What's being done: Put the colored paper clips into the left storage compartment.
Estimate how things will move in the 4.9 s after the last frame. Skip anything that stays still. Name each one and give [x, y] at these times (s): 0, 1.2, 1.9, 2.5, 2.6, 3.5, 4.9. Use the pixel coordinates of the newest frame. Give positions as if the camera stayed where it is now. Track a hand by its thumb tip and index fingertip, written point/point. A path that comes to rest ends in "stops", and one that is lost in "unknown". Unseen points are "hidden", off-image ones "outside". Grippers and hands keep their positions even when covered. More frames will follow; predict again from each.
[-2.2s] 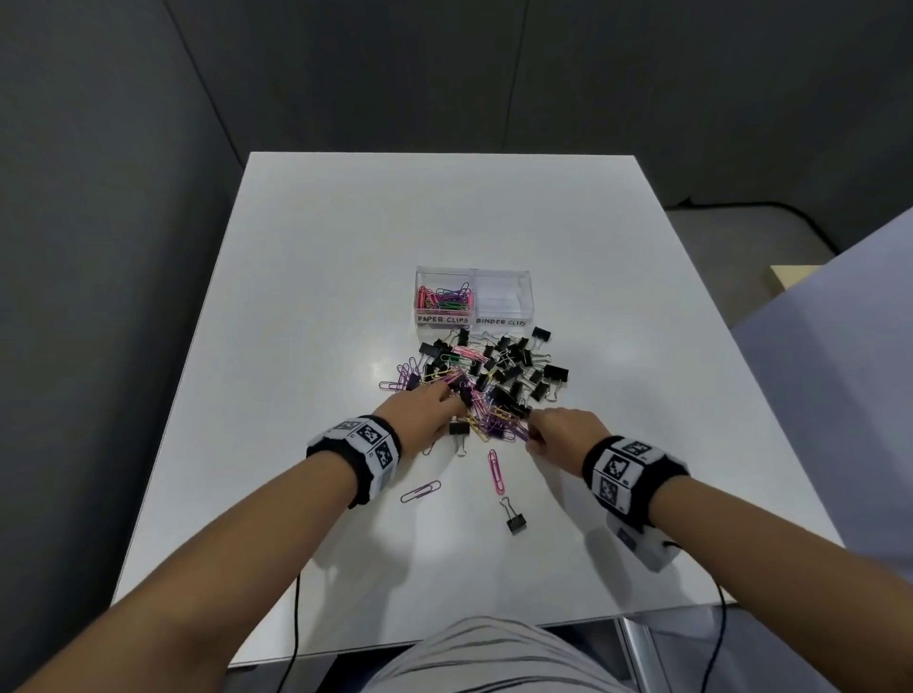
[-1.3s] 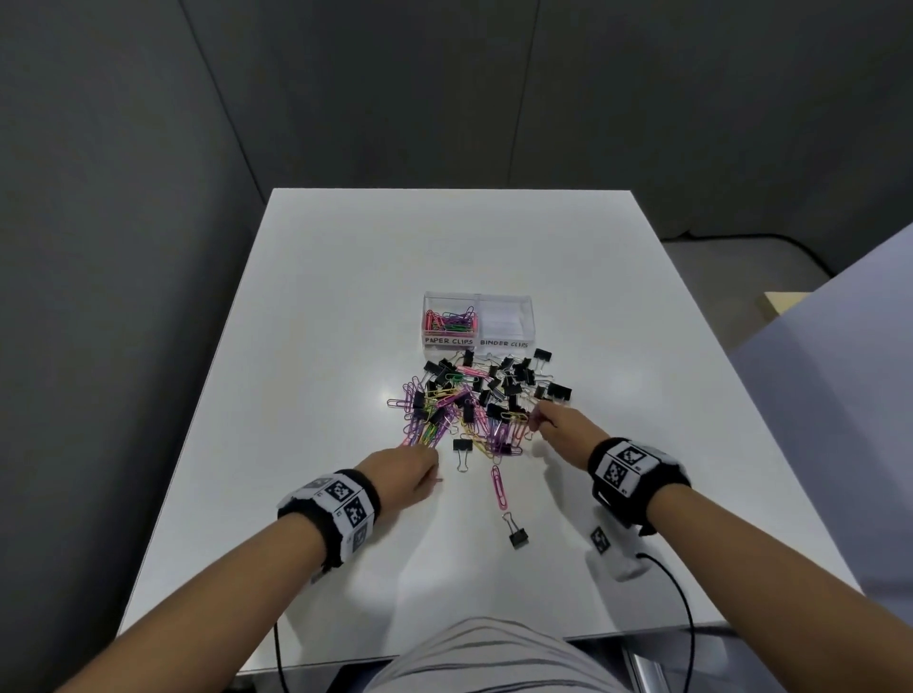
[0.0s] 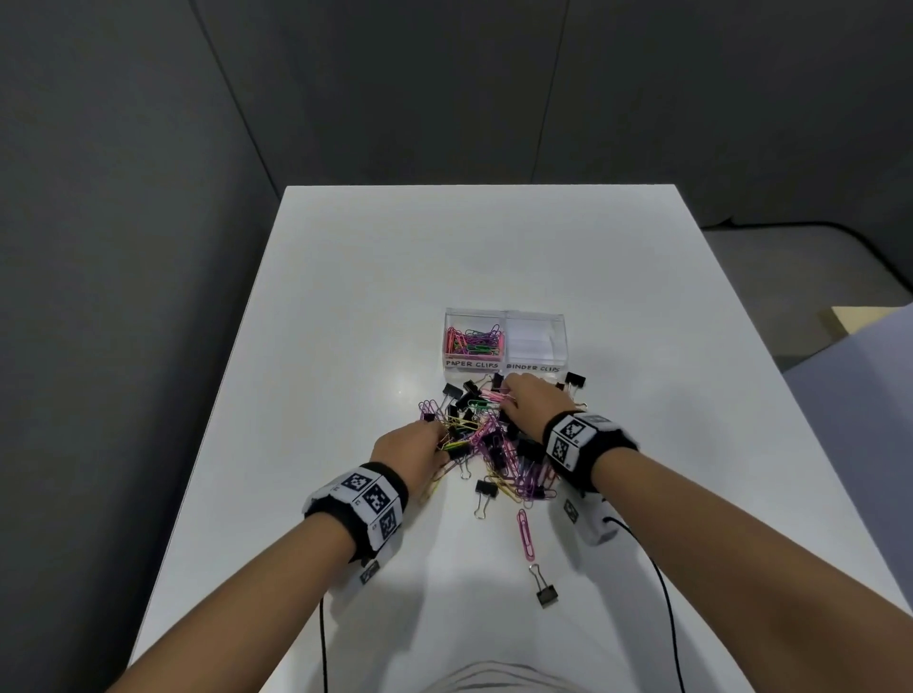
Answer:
bunch of colored paper clips: hidden [421, 352] [483, 338] hidden hidden hidden hidden
left hand: [444, 444]/[438, 438] [428, 352]/[437, 352] [477, 322]/[488, 313] [467, 416]/[463, 404] [465, 413]/[462, 408] [438, 423]/[421, 419] [466, 418]/[465, 409]
right hand: [501, 396]/[504, 391] [482, 324]/[479, 327] [528, 377]/[521, 377] [484, 394]/[483, 384] [488, 396]/[489, 388] [520, 407]/[516, 394] [493, 444]/[488, 424]

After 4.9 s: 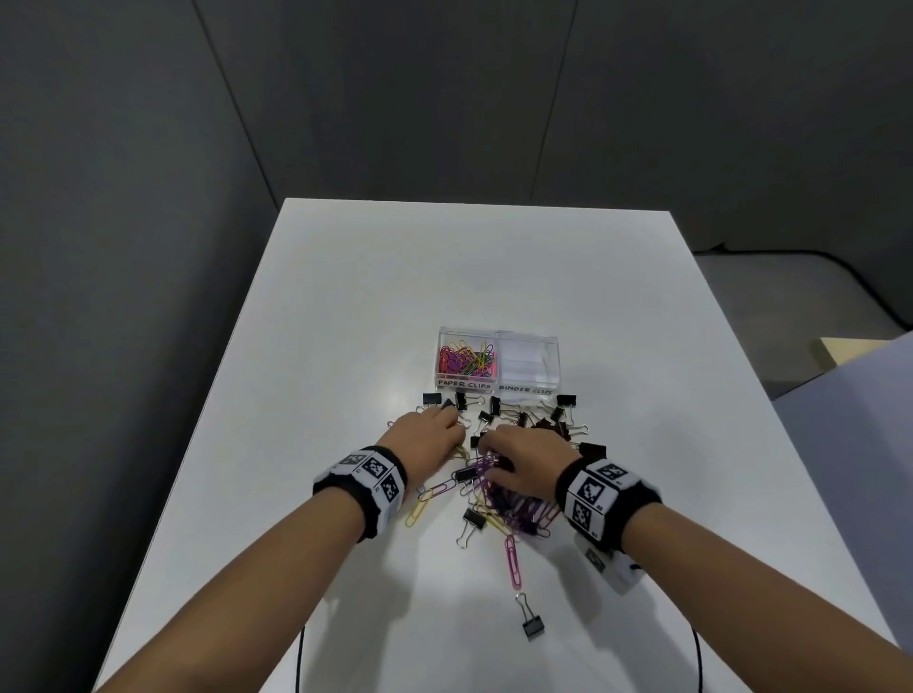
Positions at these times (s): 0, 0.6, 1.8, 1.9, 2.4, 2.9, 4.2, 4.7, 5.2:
blue paper clip: [424, 479] [424, 479] [424, 479] [424, 479] [424, 479] [424, 479] [424, 479] [424, 479] [455, 478]
small bunch of yellow and pink paper clips: hidden hidden hidden hidden [413, 432] [404, 379] hidden hidden hidden
left hand: [456, 439]/[456, 430] [429, 440]/[407, 439] [411, 453]/[405, 438] [411, 454]/[407, 439] [409, 432]/[417, 426] [386, 373]/[404, 368] [476, 450]/[472, 442] [411, 457]/[422, 457] [446, 473]/[438, 467]
right hand: [483, 467]/[478, 445] [462, 464]/[470, 455] [483, 460]/[485, 447] [486, 454]/[488, 448] [486, 385]/[484, 385] [473, 354]/[452, 339] [497, 464]/[490, 461] [544, 462]/[525, 454] [520, 503]/[510, 480]

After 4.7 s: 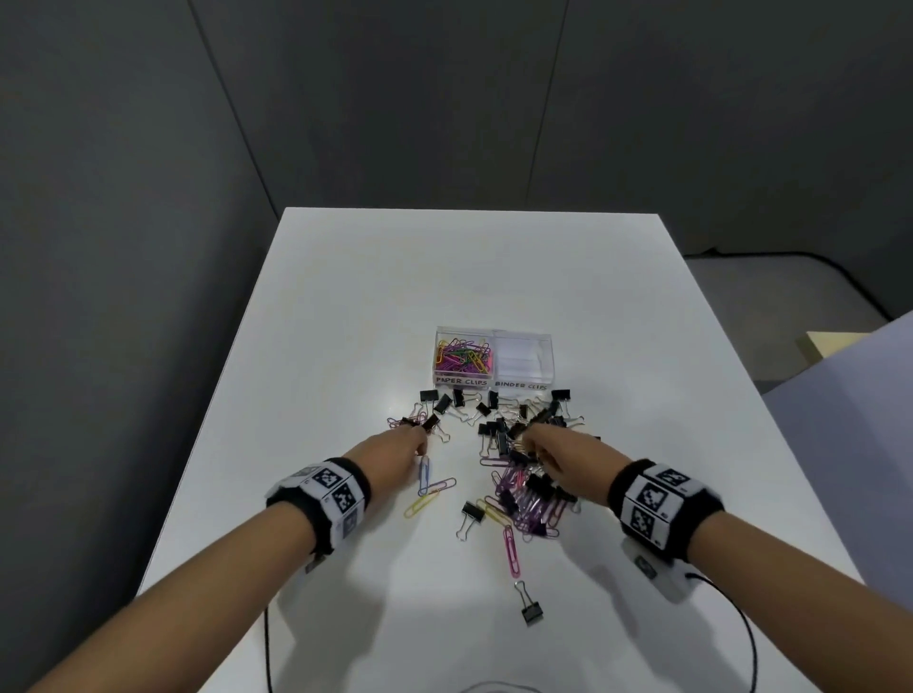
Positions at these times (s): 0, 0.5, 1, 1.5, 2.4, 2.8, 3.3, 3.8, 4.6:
blue paper clip: [424, 474] [455, 472] [457, 463] [446, 449] hidden hidden hidden hidden hidden
left hand: [411, 451]/[422, 451] [445, 467]/[438, 462] [442, 457]/[443, 456] [431, 446]/[438, 454] [447, 417]/[431, 445] [462, 433]/[458, 432] [463, 440]/[459, 436] [456, 426]/[461, 420] [490, 432]/[483, 416]
right hand: [540, 453]/[522, 446] [518, 495]/[507, 472] [504, 492]/[500, 478] [507, 423]/[496, 420] [486, 449]/[513, 443] [525, 425]/[543, 423] [525, 439]/[513, 438] [536, 402]/[540, 411] [528, 429]/[533, 426]

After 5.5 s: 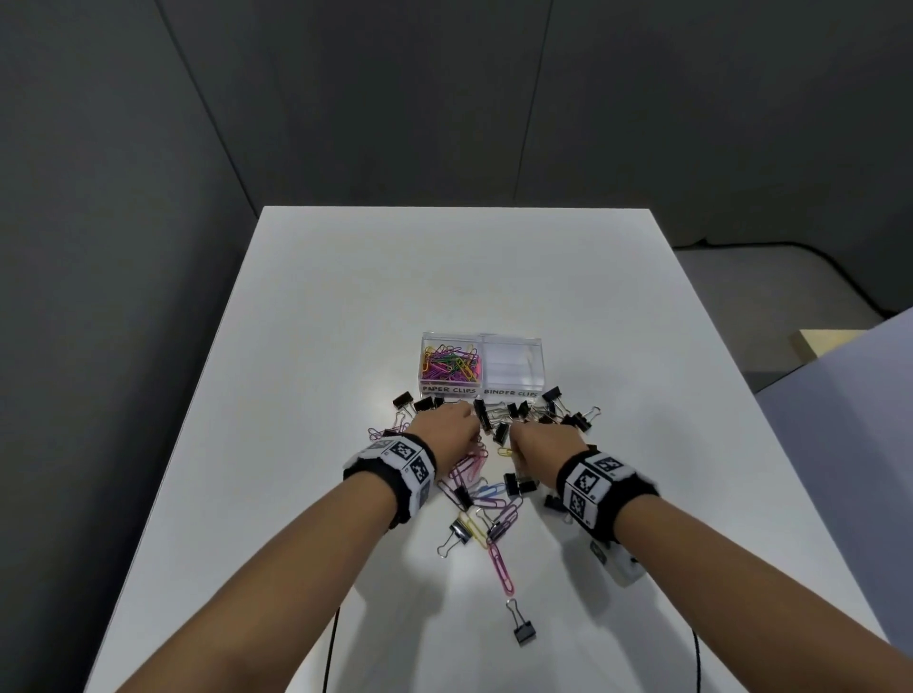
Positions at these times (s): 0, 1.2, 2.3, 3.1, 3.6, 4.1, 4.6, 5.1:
bunch of pink and purple paper clips: hidden [375, 464] [412, 377] [475, 368] hidden hidden hidden hidden
left hand: [476, 438]/[471, 428] [367, 469]/[378, 470] [410, 372]/[422, 371] [462, 357]/[479, 352] [415, 392]/[420, 387] [448, 450]/[446, 427] [423, 454]/[435, 436] [429, 441]/[431, 434]
right hand: [525, 448]/[520, 448] [494, 574]/[519, 556] [457, 342]/[452, 341] [498, 423]/[496, 427] [483, 495]/[475, 473] [497, 466]/[483, 454] [500, 452]/[473, 427] [504, 448]/[498, 443]

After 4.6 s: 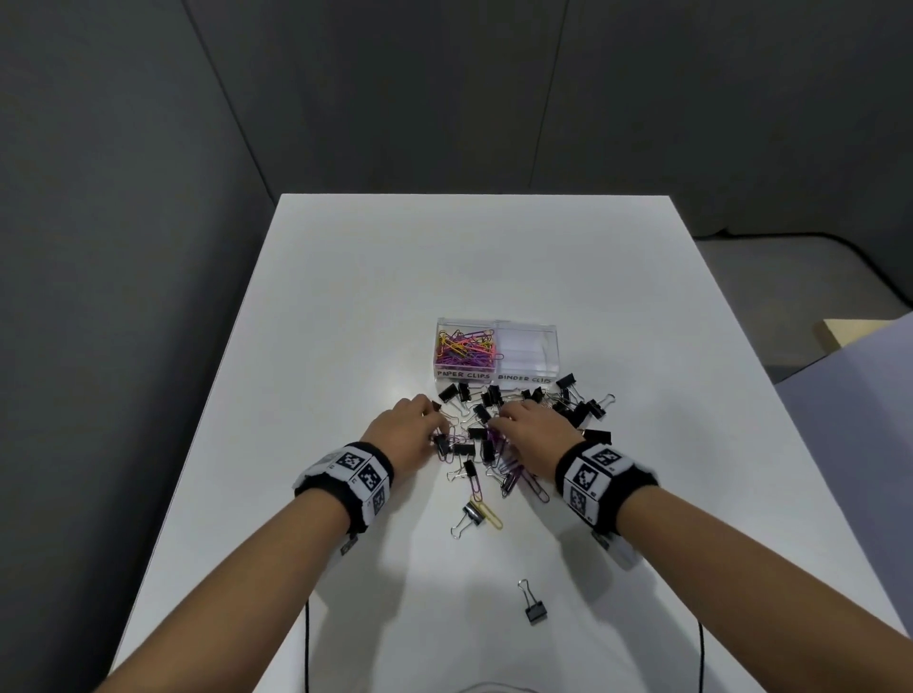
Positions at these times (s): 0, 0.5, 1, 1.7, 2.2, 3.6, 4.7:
left hand: [437, 437]/[449, 420] [443, 425]/[445, 418] [441, 420]/[436, 414] [436, 407]/[432, 409] [509, 413]/[485, 426] [498, 426]/[503, 416] [468, 479]/[463, 468]
right hand: [513, 436]/[487, 412] [518, 433]/[512, 428] [542, 413]/[537, 408] [537, 439]/[549, 429] [548, 425]/[538, 420] [535, 449]/[502, 432] [519, 454]/[513, 443]

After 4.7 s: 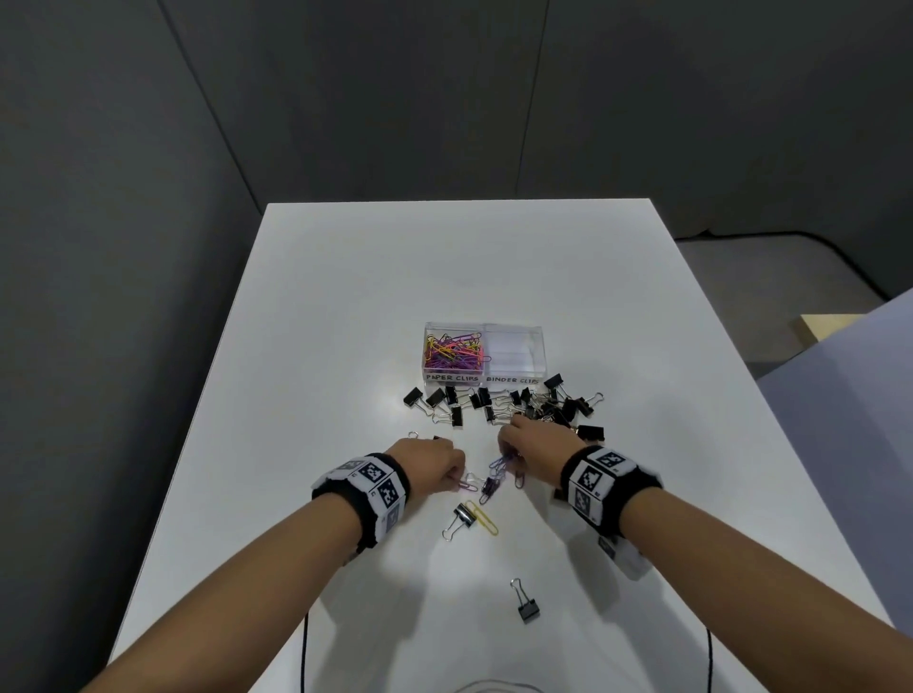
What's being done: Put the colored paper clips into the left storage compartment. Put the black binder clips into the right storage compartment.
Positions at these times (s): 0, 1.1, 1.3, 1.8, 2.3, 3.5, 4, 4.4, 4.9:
bunch of mostly purple paper clips: [464, 483] [479, 461] [482, 457] [447, 428] hidden hidden [387, 441] [396, 416] [475, 345]
small bunch of purple paper clips: [504, 464] hidden hidden [517, 465] [557, 438] [517, 394] [450, 342] [446, 347] hidden
left hand: [458, 481]/[453, 471] [507, 465]/[494, 458] [492, 429]/[488, 432] [444, 404]/[444, 419] [482, 464]/[465, 470] [446, 434]/[452, 429] [391, 436]/[394, 435] [400, 418]/[409, 407] [458, 343]/[474, 327]
right hand: [508, 454]/[502, 444] [521, 437]/[547, 450] [529, 434]/[528, 441] [527, 460]/[526, 453] [557, 449]/[547, 428] [517, 390]/[525, 408] [463, 339]/[448, 330] [454, 346]/[436, 312] [581, 393]/[574, 368]

